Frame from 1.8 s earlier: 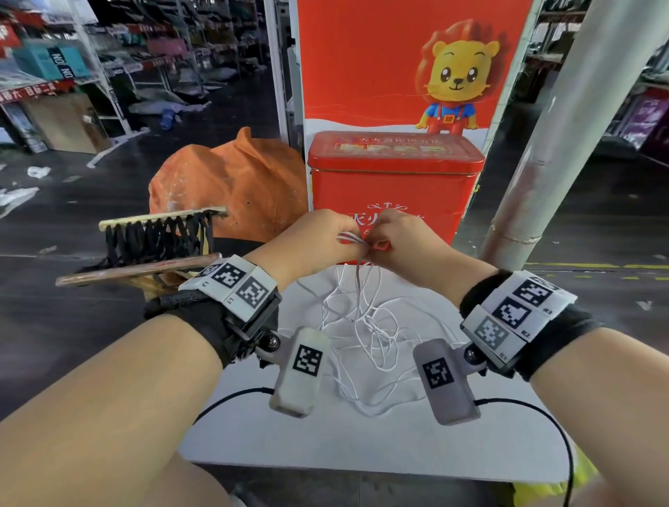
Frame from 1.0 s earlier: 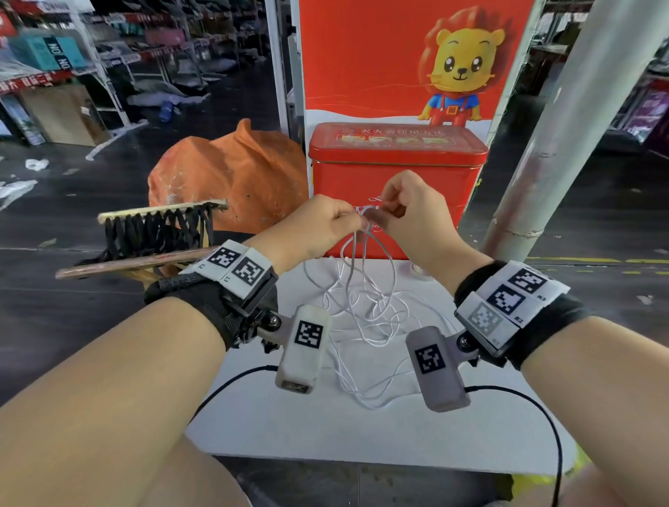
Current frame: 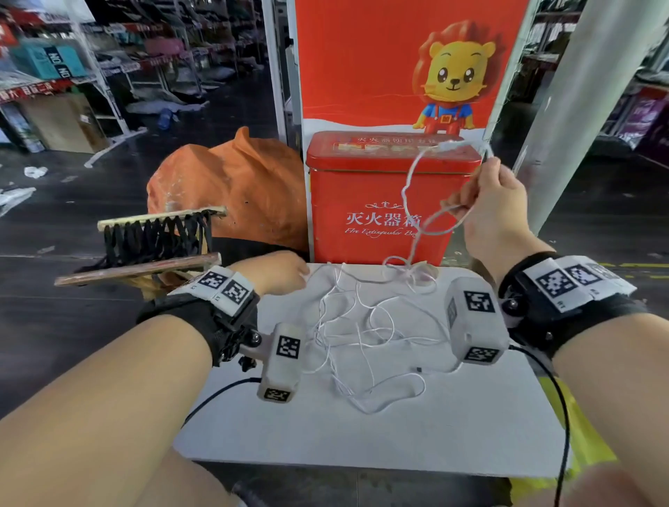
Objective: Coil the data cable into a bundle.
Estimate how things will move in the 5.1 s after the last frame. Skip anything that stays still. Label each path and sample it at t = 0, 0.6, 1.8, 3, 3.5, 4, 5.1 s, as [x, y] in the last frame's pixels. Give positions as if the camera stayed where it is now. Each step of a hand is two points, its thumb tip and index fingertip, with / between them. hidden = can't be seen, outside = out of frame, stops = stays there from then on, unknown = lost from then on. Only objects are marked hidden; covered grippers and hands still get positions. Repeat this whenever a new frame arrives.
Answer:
white data cable: [412, 251] [370, 306] [330, 245] [387, 225] [335, 231] [355, 230] [347, 222]
left hand: [305, 276]/[305, 274] [363, 199]/[355, 231] [293, 168]/[287, 196] [223, 201]/[237, 216] [227, 178]/[243, 195] [348, 198]/[345, 215] [316, 199]/[317, 210]
right hand: [488, 162]/[472, 179] [359, 208]/[366, 234] [380, 261]/[371, 254] [479, 184]/[468, 197] [412, 277]/[396, 262] [373, 244]/[385, 237] [369, 228]/[366, 238]

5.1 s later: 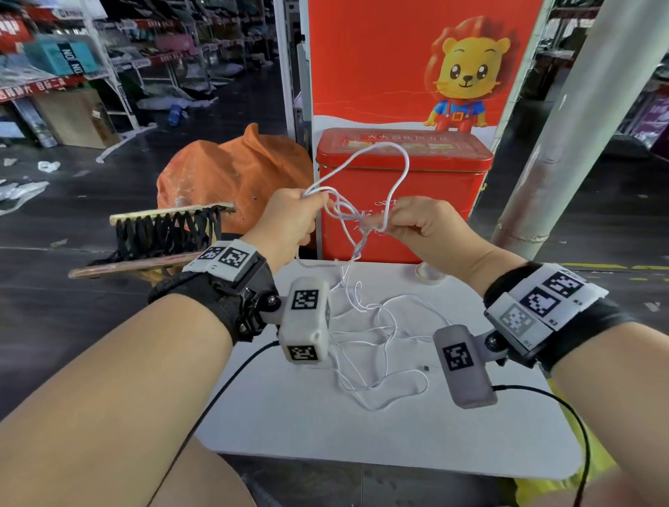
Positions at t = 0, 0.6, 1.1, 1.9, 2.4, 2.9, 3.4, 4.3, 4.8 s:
white data cable: [358, 220] [368, 218] [363, 216] [355, 223] [372, 215] [392, 240] [404, 236] [357, 220] [340, 222]
left hand: [327, 195]/[328, 207] [322, 192]/[329, 204] [303, 217]/[305, 221] [308, 176]/[314, 188] [355, 234]/[341, 214] [356, 229]/[337, 260] [352, 210]/[336, 233] [254, 152]/[258, 181] [249, 163]/[257, 189]
right hand: [380, 226]/[376, 236] [409, 216]/[407, 236] [414, 207]/[401, 199] [374, 222]/[382, 238] [424, 176]/[406, 179] [409, 163]/[381, 187] [444, 158]/[413, 171] [426, 252]/[435, 259] [452, 288]/[472, 299]

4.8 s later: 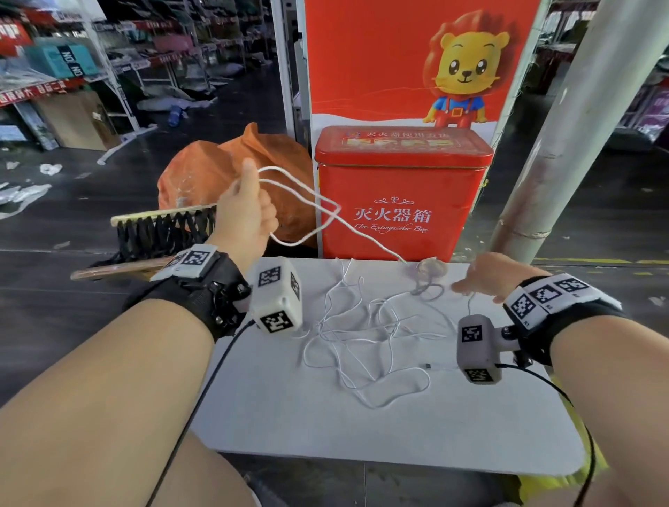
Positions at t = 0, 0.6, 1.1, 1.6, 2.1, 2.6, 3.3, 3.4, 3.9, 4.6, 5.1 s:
white data cable: [340, 220] [374, 220] [401, 213] [354, 210] [355, 200] [333, 211] [372, 219] [380, 214] [357, 200] [344, 242] [354, 278]
left hand: [247, 162]/[256, 188] [331, 173]/[318, 206] [326, 154]/[311, 179] [242, 152]/[254, 170] [245, 162]/[256, 174] [246, 154]/[260, 168] [313, 162]/[314, 178] [317, 161]/[313, 177] [274, 149]/[286, 156] [315, 169]/[333, 181] [334, 208]/[343, 224]
right hand: [453, 284]/[474, 295] [372, 230]/[370, 228] [415, 191]/[415, 221] [424, 244]/[436, 260] [422, 217]/[430, 236] [419, 240]/[420, 250] [396, 242]/[417, 253] [408, 225]/[427, 247] [412, 223]/[420, 253] [349, 270]/[353, 269] [353, 263]/[360, 265]

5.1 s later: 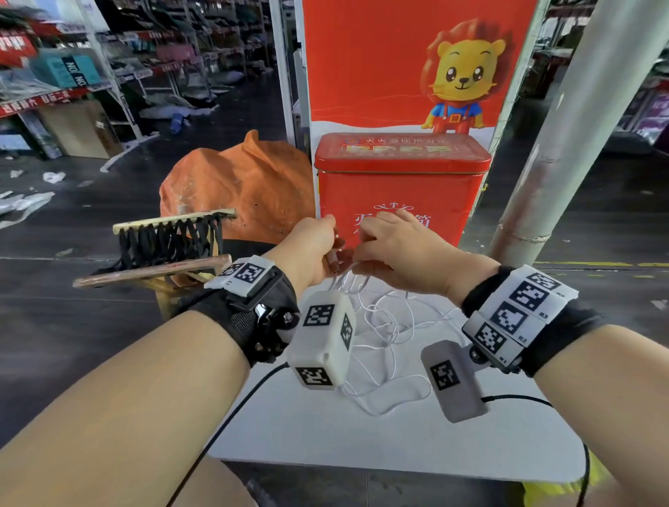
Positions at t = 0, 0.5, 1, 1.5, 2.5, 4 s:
white data cable: [353, 284] [350, 256] [349, 247] [357, 241] [384, 204] [388, 270]
left hand: [333, 216]/[342, 231] [321, 202]/[324, 220] [313, 193]/[315, 212] [342, 192]/[345, 218] [326, 149]/[322, 175] [370, 207]/[369, 233]
right hand: [352, 270]/[359, 272] [392, 269]/[405, 274] [398, 291]/[377, 254] [344, 231]/[361, 246] [415, 231]/[414, 229] [370, 217]/[381, 231]

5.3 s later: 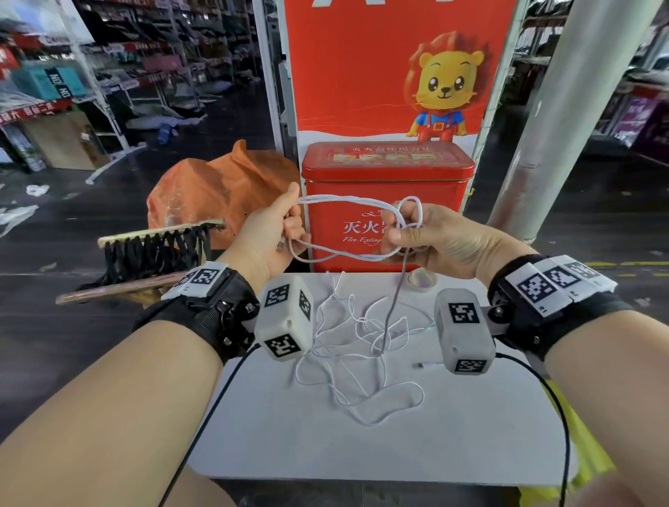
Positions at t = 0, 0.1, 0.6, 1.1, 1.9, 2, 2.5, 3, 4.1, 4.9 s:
white data cable: [376, 230] [377, 228] [374, 232] [376, 217] [353, 238] [351, 241] [354, 231] [359, 240] [324, 238] [341, 241]
left hand: [299, 184]/[295, 211] [308, 187]/[305, 211] [319, 194]/[299, 207] [310, 188]/[292, 210] [294, 208]/[279, 223] [297, 213]/[279, 228] [298, 195]/[287, 218] [324, 189]/[312, 222] [263, 221]/[252, 238] [295, 210]/[273, 228]
right hand: [385, 241]/[391, 225] [387, 230]/[394, 226] [394, 260]/[412, 250] [383, 241]/[391, 231] [402, 218]/[406, 238] [407, 205]/[417, 230] [390, 239]/[389, 239] [377, 242]/[381, 260] [381, 245]/[389, 244] [435, 187]/[425, 201]

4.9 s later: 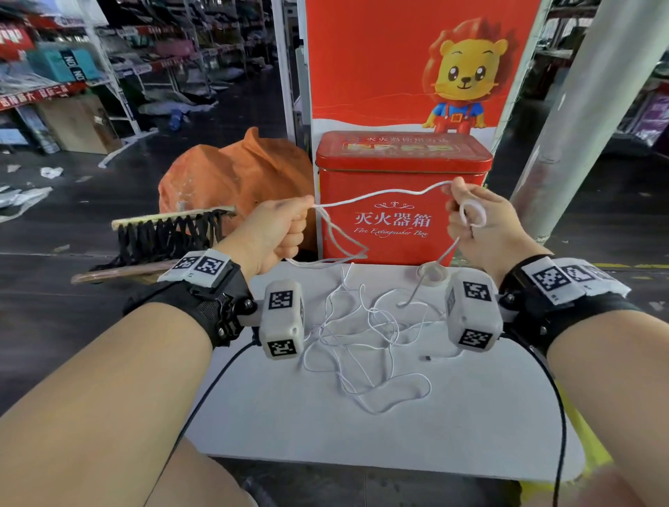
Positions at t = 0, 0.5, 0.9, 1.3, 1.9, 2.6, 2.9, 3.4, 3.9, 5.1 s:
white data cable: [355, 230] [373, 217] [321, 204] [318, 225] [334, 218] [339, 217] [328, 212] [345, 260] [351, 261] [345, 270]
left hand: [310, 198]/[288, 214] [310, 164]/[300, 191] [239, 180]/[240, 192] [256, 182]/[260, 196] [277, 178]/[279, 195] [284, 174]/[286, 191] [259, 180]/[264, 195] [314, 204]/[320, 212] [327, 204]/[331, 214] [329, 233]/[328, 240]
right hand: [453, 179]/[442, 193] [420, 233]/[445, 254] [421, 259]/[436, 263] [425, 240]/[400, 242] [433, 252]/[438, 262] [397, 219]/[397, 227] [412, 237]/[411, 246] [378, 254]/[368, 265] [403, 266]/[391, 275] [383, 244]/[382, 246]

